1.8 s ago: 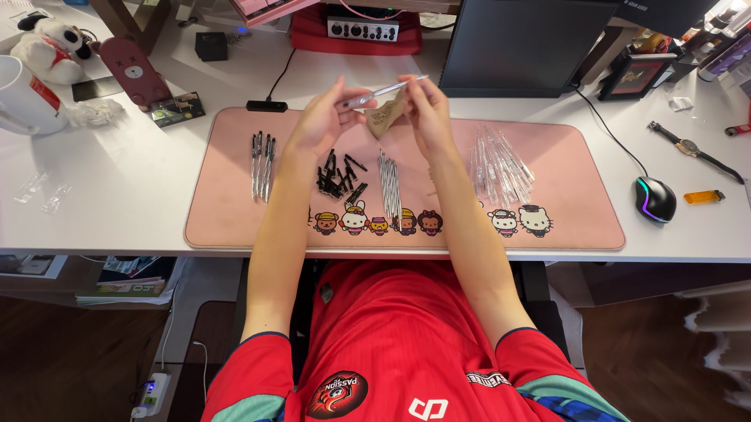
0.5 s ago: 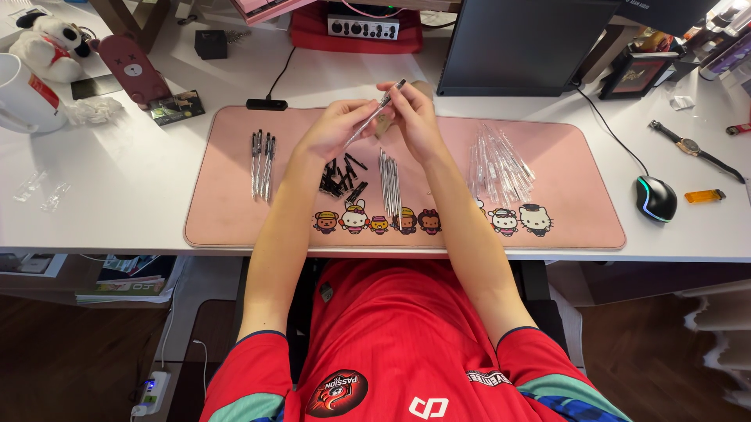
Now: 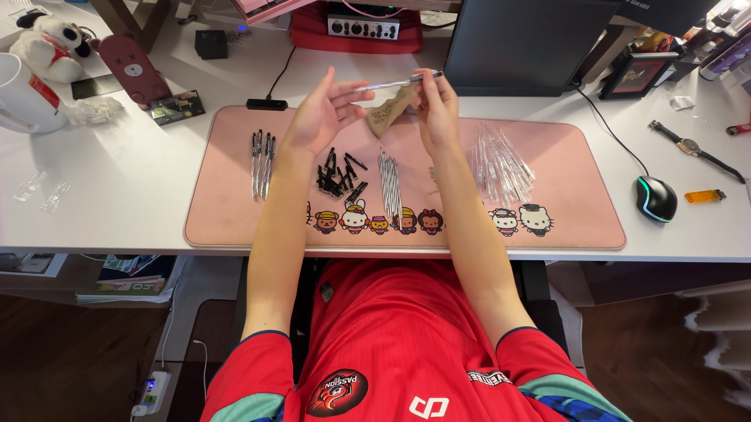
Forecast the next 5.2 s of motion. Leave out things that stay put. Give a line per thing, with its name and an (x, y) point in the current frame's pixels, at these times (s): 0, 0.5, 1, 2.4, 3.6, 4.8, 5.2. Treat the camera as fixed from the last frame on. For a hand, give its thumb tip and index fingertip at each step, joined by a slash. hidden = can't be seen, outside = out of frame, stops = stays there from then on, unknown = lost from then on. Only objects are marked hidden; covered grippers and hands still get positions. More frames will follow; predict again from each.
clear pen with black cap: (399, 82) (402, 98) (372, 96) (252, 163) stops
brown cloth: (388, 113) (388, 113) (388, 113) (388, 113) (393, 106) (400, 96) (409, 84)
clear pen barrel: hidden hidden hidden (517, 142) (347, 69) (395, 91) (409, 82)
left hand: (331, 69)/(369, 84) (373, 108)/(383, 115) (374, 115)/(379, 106) (351, 103)/(345, 103) (338, 80)/(357, 85) (389, 102)/(389, 100) (388, 102)/(388, 101)
right hand: (427, 73)/(415, 72) (427, 74)/(411, 79) (412, 85)/(394, 79) (525, 157)/(535, 156) (405, 116)/(399, 106) (383, 93)/(387, 95) (399, 81)/(402, 75)

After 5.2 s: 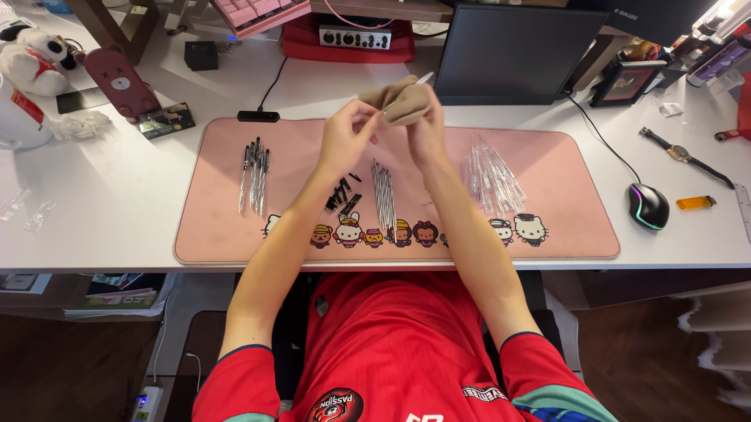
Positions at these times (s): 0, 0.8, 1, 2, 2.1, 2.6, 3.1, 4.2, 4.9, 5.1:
brown cloth: (401, 102) (412, 97) (415, 97) (408, 100) (412, 99) (407, 103) (415, 101) (398, 111) (414, 101) (417, 100)
clear pen barrel: (401, 96) (390, 112) (390, 110) (388, 110) (389, 111) (405, 96) (395, 103) (403, 93) (394, 101) (395, 101)
right hand: (392, 95)/(395, 90) (407, 96)/(408, 96) (415, 91)/(413, 85) (404, 88)/(404, 95) (412, 84)/(407, 92) (405, 92)/(404, 91) (422, 93)/(421, 87) (392, 107)/(390, 105) (418, 93)/(420, 86) (422, 91)/(421, 88)

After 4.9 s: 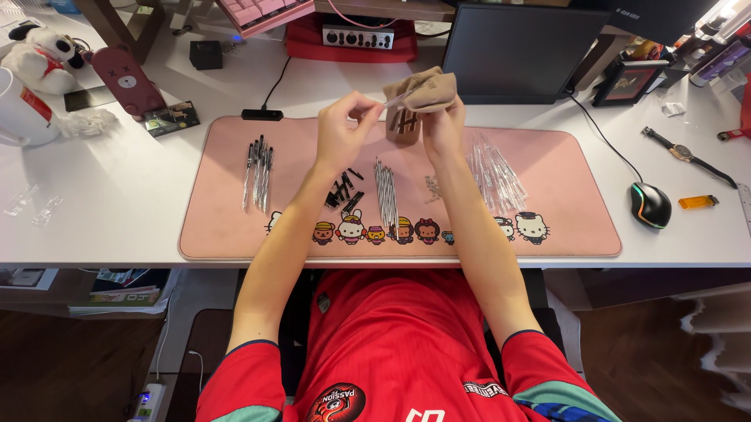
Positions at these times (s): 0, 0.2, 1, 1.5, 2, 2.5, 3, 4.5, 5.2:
brown cloth: (417, 100) (419, 99) (415, 103) (416, 103) (413, 103) (408, 104) (406, 109) (400, 112) (400, 112)
clear pen barrel: (397, 100) (398, 100) (388, 105) (385, 105) (371, 89) (375, 103) (390, 117) (394, 96) (396, 97)
left hand: (381, 107)/(380, 113) (380, 106)/(379, 113) (385, 113)/(379, 108) (383, 110)/(378, 107) (360, 92)/(357, 82) (374, 96)/(384, 91) (391, 109)/(391, 113) stops
right hand: (420, 92)/(422, 85) (424, 90)/(424, 86) (425, 94)/(422, 94) (423, 92)/(421, 101) (411, 99)/(417, 94) (409, 92)/(403, 101) (400, 103)/(402, 104) (392, 113)/(392, 106) (396, 110)/(401, 101)

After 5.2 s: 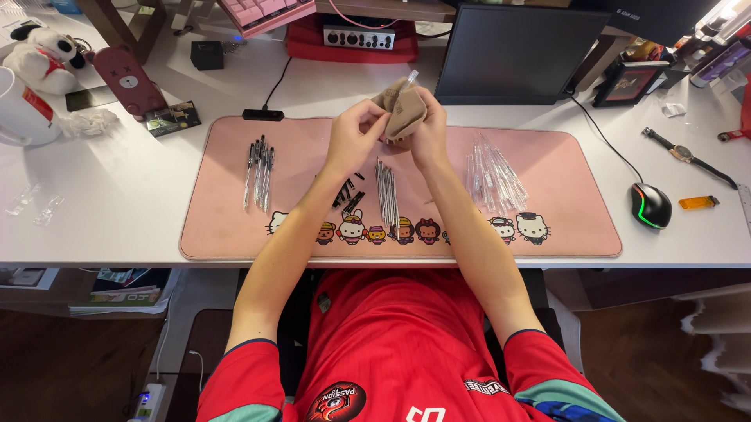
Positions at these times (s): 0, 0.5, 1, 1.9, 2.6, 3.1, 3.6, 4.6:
brown cloth: (401, 113) (405, 109) (401, 111) (411, 102) (410, 103) (402, 110) (406, 90) (390, 102)
clear pen barrel: (397, 97) (395, 100) (395, 100) (399, 107) (400, 103) (395, 99) (357, 73) (349, 64)
left hand: (389, 115)/(391, 117) (391, 116)/(386, 114) (389, 118)/(385, 115) (389, 121)/(389, 124) (387, 118)/(386, 122) (391, 113)/(389, 119) (355, 94)/(364, 97) (344, 86)/(354, 89)
right hand: (397, 110)/(402, 101) (408, 107)/(403, 94) (405, 108)/(399, 99) (418, 104)/(418, 89) (414, 102)/(414, 97) (407, 111)/(401, 104) (417, 76)/(414, 66) (432, 200)/(432, 192)

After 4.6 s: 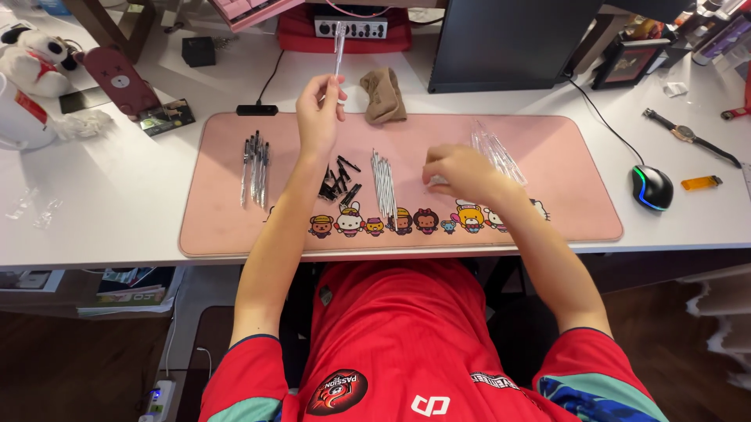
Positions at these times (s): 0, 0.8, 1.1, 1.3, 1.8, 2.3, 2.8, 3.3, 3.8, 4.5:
clear pen barrel: (338, 56) (358, 63) (382, 82) (390, 95) (386, 110) stops
small metal spring: hidden hidden hidden (437, 79) (427, 92) (422, 95) (420, 97) hidden hidden hidden
left hand: (333, 78)/(345, 82) (349, 82)/(358, 84) (372, 104)/(380, 103) (379, 114)/(388, 116) (375, 118)/(384, 123) (376, 124)/(380, 135) (376, 125)/(384, 133) stops
right hand: (429, 191)/(428, 183) (419, 177)/(417, 174) (440, 79)/(433, 77) (447, 69)/(446, 65) (438, 84)/(438, 83) (435, 87)/(436, 90) (430, 89)/(429, 93) (425, 92)/(426, 91) (424, 93)/(423, 93) (421, 95)/(419, 94)

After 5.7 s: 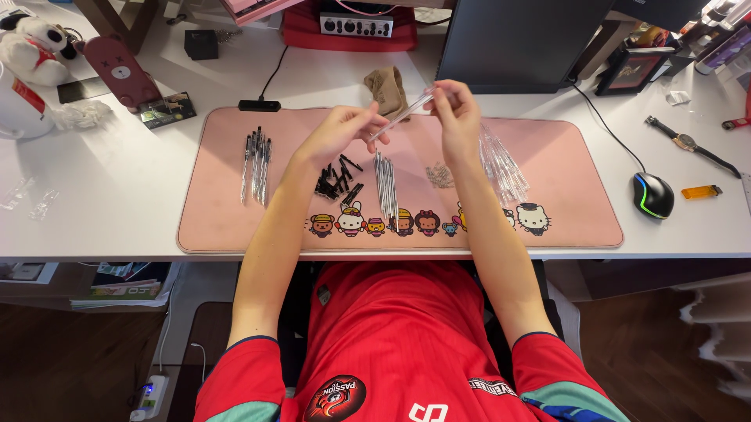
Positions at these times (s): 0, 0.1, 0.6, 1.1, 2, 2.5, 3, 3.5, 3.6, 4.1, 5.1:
clear pen barrel: (401, 116) (407, 112) (391, 126) (329, 114) (301, 143) stops
white pen refill: hidden hidden hidden hidden hidden hidden (401, 192) (410, 192) (412, 191) (396, 107) (363, 69)
left hand: (377, 105)/(390, 125) (372, 99)/(390, 123) (384, 121)/(394, 129) (342, 126)/(338, 120) (305, 121)/(294, 134) (304, 122)/(294, 132) (306, 123)/(294, 131) (304, 115)/(289, 121) (305, 109)/(291, 117) (392, 125)/(403, 143) (363, 98)/(360, 104)
right hand: (437, 90)/(436, 82) (445, 88)/(444, 80) (422, 99)/(421, 89) (394, 151)/(398, 153) (401, 177)/(411, 179) (405, 178)/(413, 182) (395, 179)/(413, 180) (403, 182)/(411, 174) (402, 180)/(412, 178) (403, 100)/(403, 106) (411, 75)/(407, 74)

